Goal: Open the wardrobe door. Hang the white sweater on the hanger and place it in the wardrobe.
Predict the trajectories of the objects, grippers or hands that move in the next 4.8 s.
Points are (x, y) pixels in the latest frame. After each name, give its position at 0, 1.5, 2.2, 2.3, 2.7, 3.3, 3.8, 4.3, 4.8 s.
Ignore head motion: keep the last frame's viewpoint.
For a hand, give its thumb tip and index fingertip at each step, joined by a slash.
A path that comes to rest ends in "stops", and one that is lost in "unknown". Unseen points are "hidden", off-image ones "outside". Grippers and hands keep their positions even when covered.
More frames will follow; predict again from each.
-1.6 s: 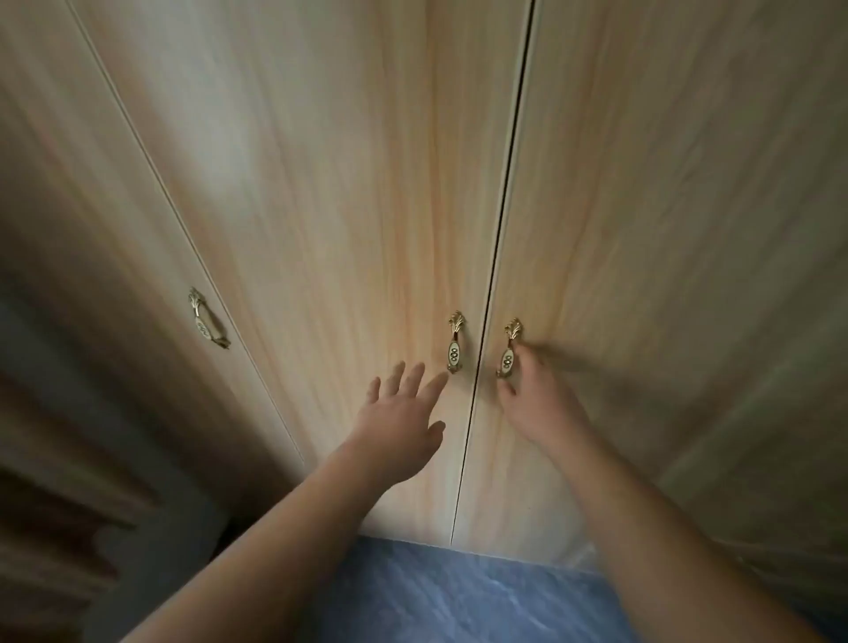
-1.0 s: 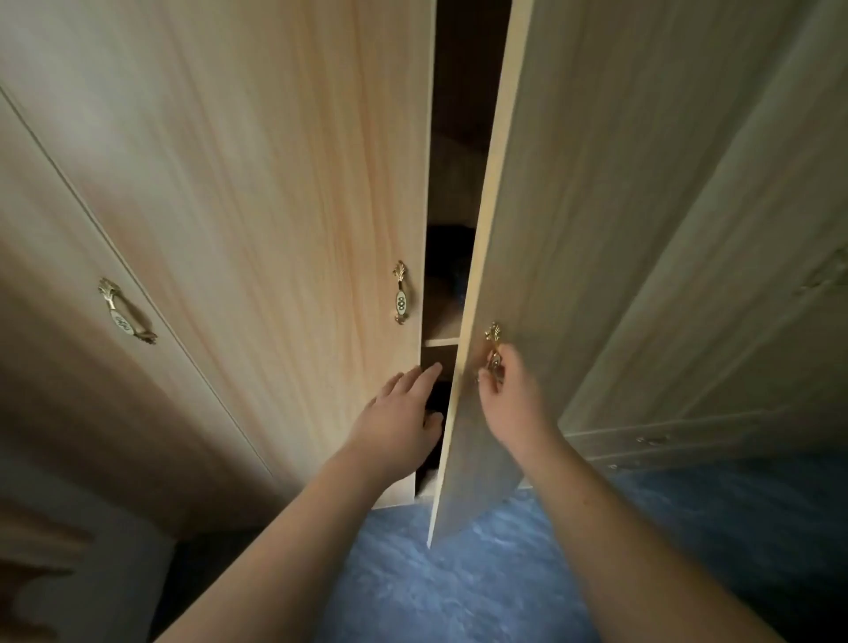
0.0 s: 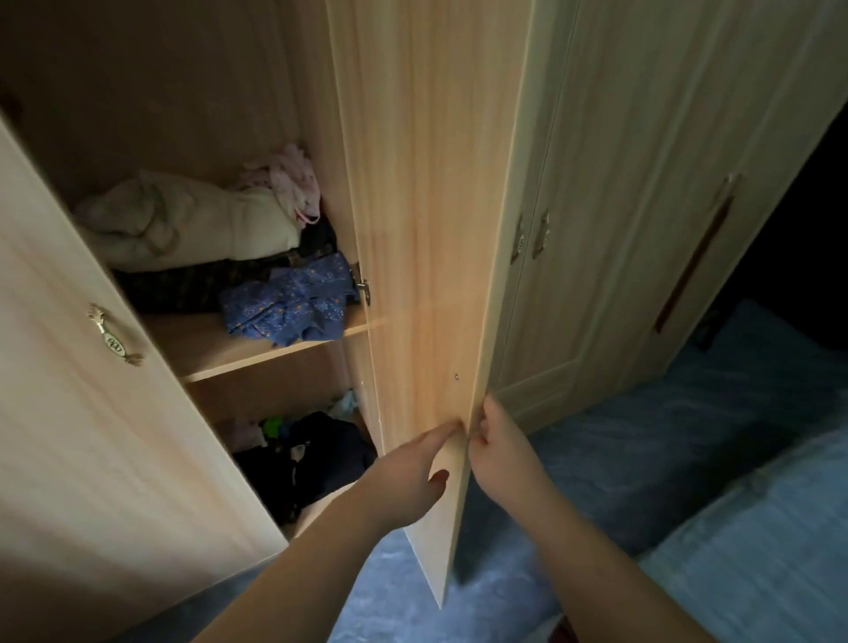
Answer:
wooden wardrobe door: (431, 265) (444, 556) stops
wooden wardrobe door: (93, 424) outside outside outside hidden hidden hidden hidden hidden
left hand: (447, 468)/(458, 416) (74, 400)/(69, 391) outside outside outside outside outside unknown
right hand: (462, 429)/(461, 413) (40, 359)/(60, 303) outside outside outside outside outside unknown

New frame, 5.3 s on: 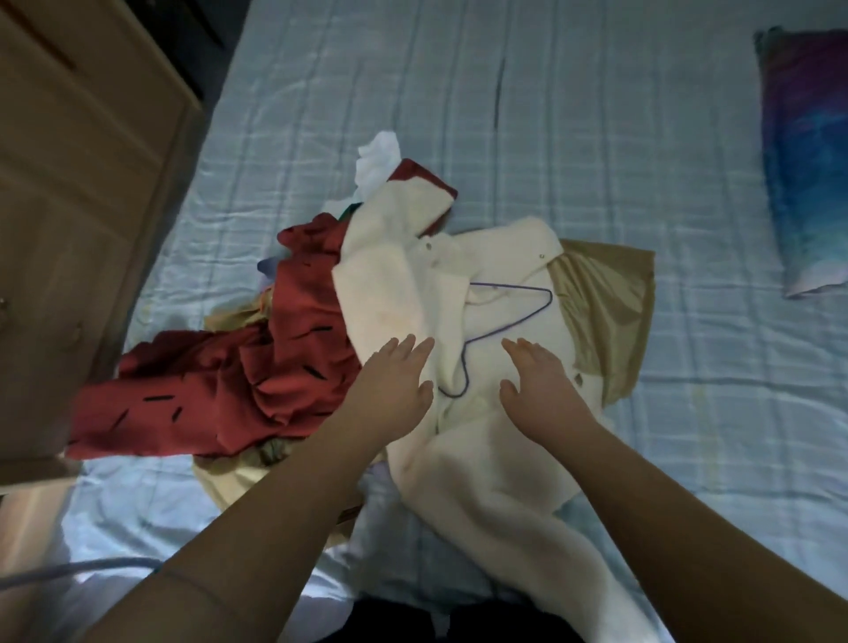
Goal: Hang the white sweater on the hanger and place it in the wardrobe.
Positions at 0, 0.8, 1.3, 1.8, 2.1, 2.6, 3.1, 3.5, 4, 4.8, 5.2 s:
white sweater: (464, 365) (439, 338) (447, 367) (482, 369) (461, 394) (419, 392) (397, 412) (435, 419) (594, 438) (413, 231) (130, 309)
purple hanger: (488, 318) (480, 337) (506, 363) (526, 166) (493, 233) (437, 296) (405, 329) (428, 280) (636, 175) hidden hidden
left hand: (428, 382)/(426, 340) (409, 366)/(437, 335) (446, 344)/(443, 333) (449, 196)/(433, 197) (424, 254)/(407, 256) (385, 317)/(384, 297) (349, 344)/(353, 322) (357, 308)/(366, 280) (509, 214)/(546, 187) unknown
right hand: (507, 380)/(510, 339) (467, 360)/(468, 359) (484, 351)/(483, 356) (634, 265)/(614, 228) (531, 393)/(535, 353) (458, 402)/(467, 385) (439, 424)/(428, 399) (521, 413)/(523, 406) outside unknown

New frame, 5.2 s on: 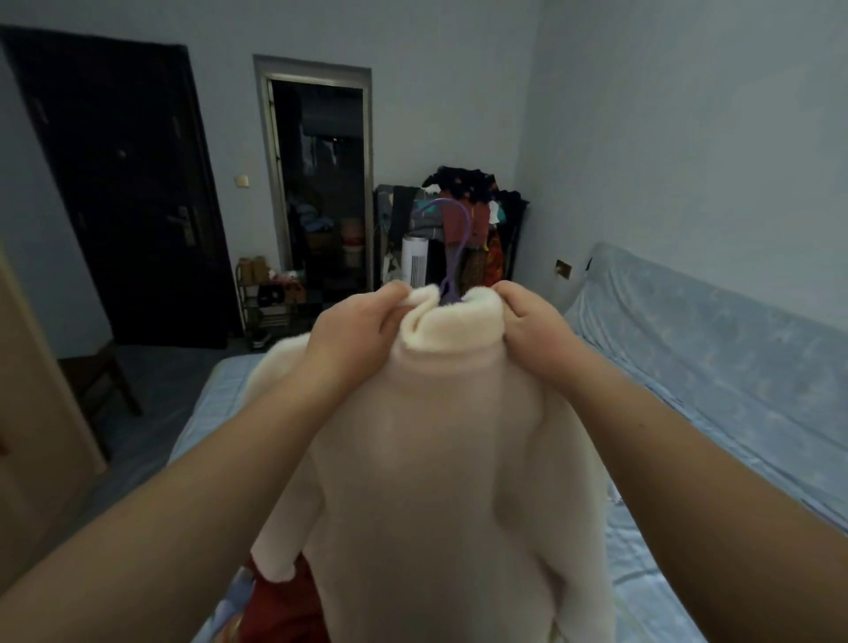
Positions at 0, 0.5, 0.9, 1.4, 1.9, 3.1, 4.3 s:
white sweater: (431, 471) (401, 476) (423, 479) (503, 491) (571, 498) (557, 487) (524, 461)
purple hanger: (450, 285) (406, 299) (404, 320) (483, 335) (541, 354) (521, 347) (493, 269)
left hand: (404, 304)/(407, 301) (355, 309)/(363, 307) (358, 323)/(355, 325) (398, 388)/(466, 347) (480, 401)/(481, 395) (504, 382)/(483, 386) (435, 336)/(403, 321)
right hand: (491, 293)/(477, 304) (491, 346)/(482, 343) (491, 357)/(469, 341) (573, 365)/(547, 349) (616, 376)/(604, 369) (604, 367)/(584, 356) (545, 293)/(530, 288)

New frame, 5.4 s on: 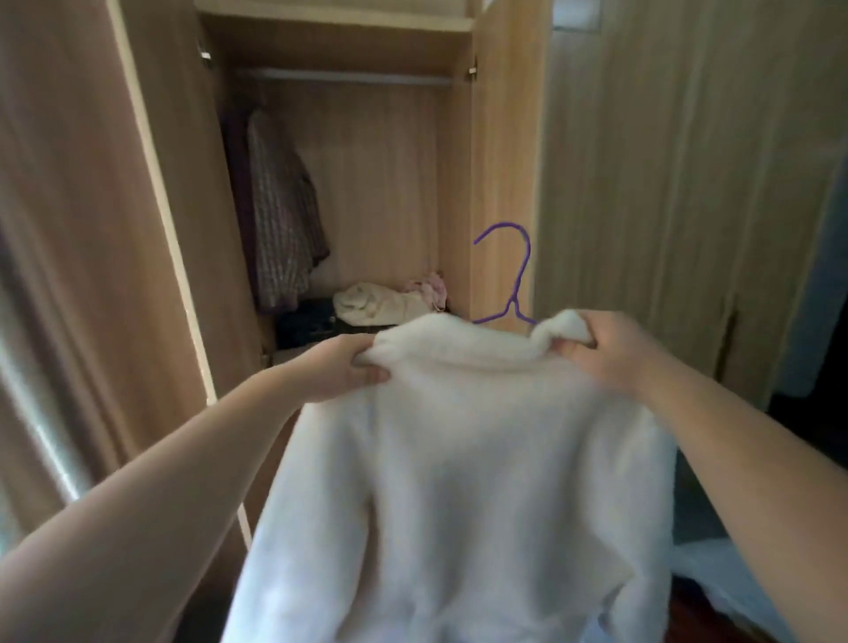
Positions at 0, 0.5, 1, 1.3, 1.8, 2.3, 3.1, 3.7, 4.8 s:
white sweater: (464, 484) (402, 435) (435, 366) (420, 350) (379, 300) (393, 263) (411, 190) (433, 161) (431, 193)
purple hanger: (513, 305) (393, 320) (431, 282) (414, 272) (376, 232) (388, 204) (401, 143) (411, 113) (412, 132)
left hand: (389, 378)/(392, 366) (355, 348)/(354, 331) (400, 313)/(391, 317) (385, 296)/(379, 301) (364, 253)/(356, 258) (382, 218)/(376, 221) (400, 170)/(400, 151) (422, 139)/(420, 122) (389, 235)/(388, 221)
right hand: (549, 343)/(536, 341) (423, 349)/(426, 346) (450, 307)/(437, 293) (433, 308)/(436, 302) (404, 259)/(416, 263) (416, 228)/(426, 231) (434, 148)/(442, 149) (439, 108)/(446, 109) (421, 238)/(426, 222)

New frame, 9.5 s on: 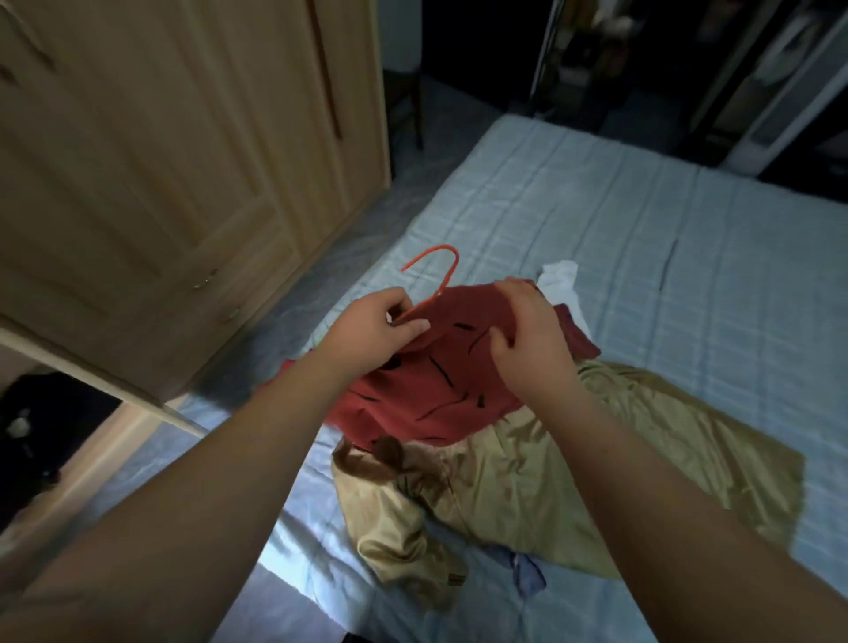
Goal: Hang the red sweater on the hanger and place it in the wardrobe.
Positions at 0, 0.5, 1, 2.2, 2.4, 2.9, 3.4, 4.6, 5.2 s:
red sweater with black dashes: (437, 365) (382, 332) (277, 322) outside outside outside outside hidden hidden
orange hanger: (437, 289) (358, 96) outside hidden hidden hidden hidden hidden hidden
left hand: (425, 325)/(404, 326) (253, 238)/(247, 151) outside unknown
right hand: (496, 336)/(497, 288) (431, 157)/(454, 174) outside unknown

